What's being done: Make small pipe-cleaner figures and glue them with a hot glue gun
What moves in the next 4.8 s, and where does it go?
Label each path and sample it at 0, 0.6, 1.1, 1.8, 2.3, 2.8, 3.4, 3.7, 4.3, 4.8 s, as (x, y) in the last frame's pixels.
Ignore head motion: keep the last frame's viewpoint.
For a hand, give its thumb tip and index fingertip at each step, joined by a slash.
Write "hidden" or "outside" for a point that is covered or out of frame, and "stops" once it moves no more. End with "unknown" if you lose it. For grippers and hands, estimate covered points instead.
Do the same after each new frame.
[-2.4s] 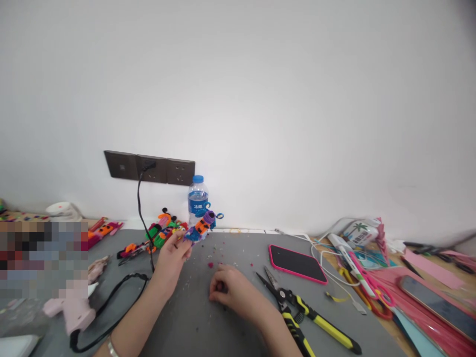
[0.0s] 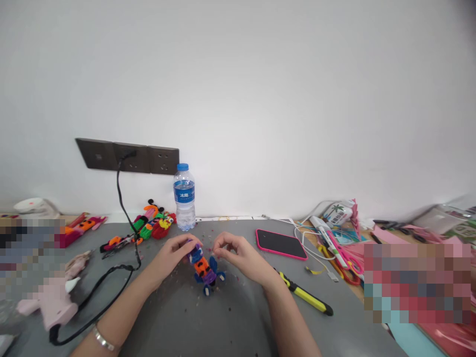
purple, orange and blue pipe-cleaner figure: (202, 268) (206, 255) (206, 256) (206, 250) (202, 260) (202, 261) (202, 262) (202, 262) (205, 261) (196, 219)
left hand: (199, 242)/(201, 248) (196, 236)/(197, 244) (196, 236)/(196, 244) (194, 233)/(194, 240) (195, 236)/(193, 248) (195, 237)/(194, 249) (196, 237)/(194, 248) (196, 237)/(195, 246) (197, 237)/(197, 246) (189, 232)/(186, 232)
right hand: (215, 250)/(214, 256) (215, 242)/(215, 246) (211, 244)/(212, 251) (216, 239)/(215, 242) (210, 249)/(211, 255) (209, 251)/(211, 258) (209, 251)/(211, 259) (209, 253)/(211, 261) (212, 247)/(213, 253) (241, 219)/(241, 215)

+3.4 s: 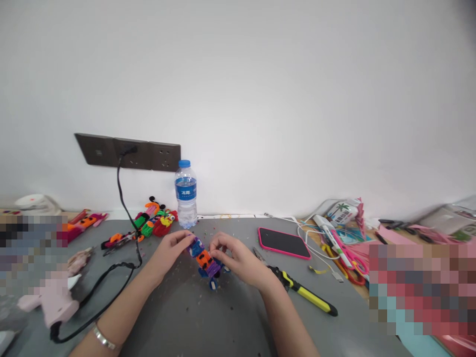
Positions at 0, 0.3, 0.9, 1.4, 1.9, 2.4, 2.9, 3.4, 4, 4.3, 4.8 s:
purple, orange and blue pipe-cleaner figure: (204, 260) (204, 260) (207, 259) (198, 216) (201, 221) (206, 224) (200, 228) stops
left hand: (197, 235)/(195, 246) (198, 235)/(197, 244) (199, 235)/(199, 244) (191, 229)/(187, 230) (202, 242)/(198, 239) (192, 233)/(188, 238) (186, 230)/(185, 233) (185, 229)/(186, 233) (185, 230)/(187, 234) (184, 230)/(186, 233) (182, 227)/(183, 231)
right hand: (211, 249)/(213, 258) (210, 251)/(213, 259) (214, 245)/(215, 251) (243, 217)/(243, 213) (198, 241)/(198, 236) (203, 238)/(202, 238) (201, 245)/(200, 245) (200, 246)/(198, 246) (198, 247)/(196, 248) (197, 249)/(195, 249) (199, 246)/(199, 248)

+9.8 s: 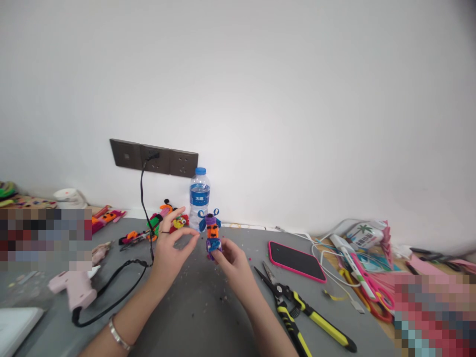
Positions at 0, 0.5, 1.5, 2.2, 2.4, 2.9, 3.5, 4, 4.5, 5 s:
purple, orange and blue pipe-cleaner figure: (213, 233) (206, 237) (207, 242) stops
right hand: (213, 248)/(211, 250) (208, 252)/(207, 255) (221, 247)/(216, 244) stops

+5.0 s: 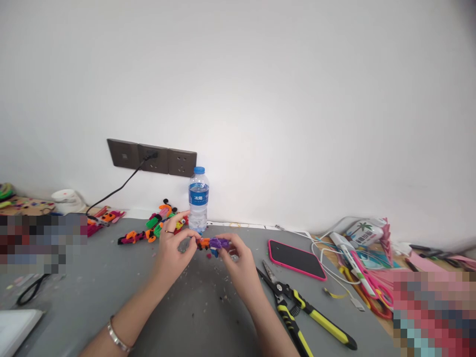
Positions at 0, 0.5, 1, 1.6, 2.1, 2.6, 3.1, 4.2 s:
purple, orange and blue pipe-cleaner figure: (207, 243) (207, 243) (207, 243) (206, 243) (207, 242) (207, 243) (209, 243) (217, 227)
left hand: (191, 235)/(199, 240) (191, 236)/(199, 241) (192, 235)/(200, 242) (192, 236)/(200, 243) (193, 235)/(201, 242) (193, 237)/(201, 243) (194, 237)/(202, 242) (188, 228)/(194, 225)
right hand: (223, 248)/(215, 241) (224, 249)/(215, 241) (223, 249)/(214, 241) (225, 249)/(215, 240) (225, 247)/(216, 240) (225, 247)/(216, 240) (225, 246)/(218, 239) (227, 237)/(223, 239)

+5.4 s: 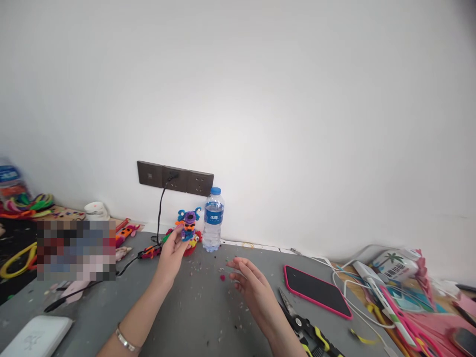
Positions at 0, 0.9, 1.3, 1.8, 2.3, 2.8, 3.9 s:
black-eared orange and green pipe-cleaner figure: hidden (175, 231) (176, 232) (176, 231) (189, 216) (238, 250) (215, 251)
left hand: (193, 234)/(190, 228) (175, 248)/(178, 236) (175, 246)/(176, 236) (173, 244)/(180, 237) (186, 240)/(197, 226) (218, 274)/(241, 263) (224, 261)/(223, 258)
right hand: (241, 260)/(235, 262) (240, 260)/(233, 267) (240, 260)/(233, 268) (242, 260)/(235, 267) (247, 256)/(240, 262) (231, 266)/(232, 260) (168, 294)/(165, 307)

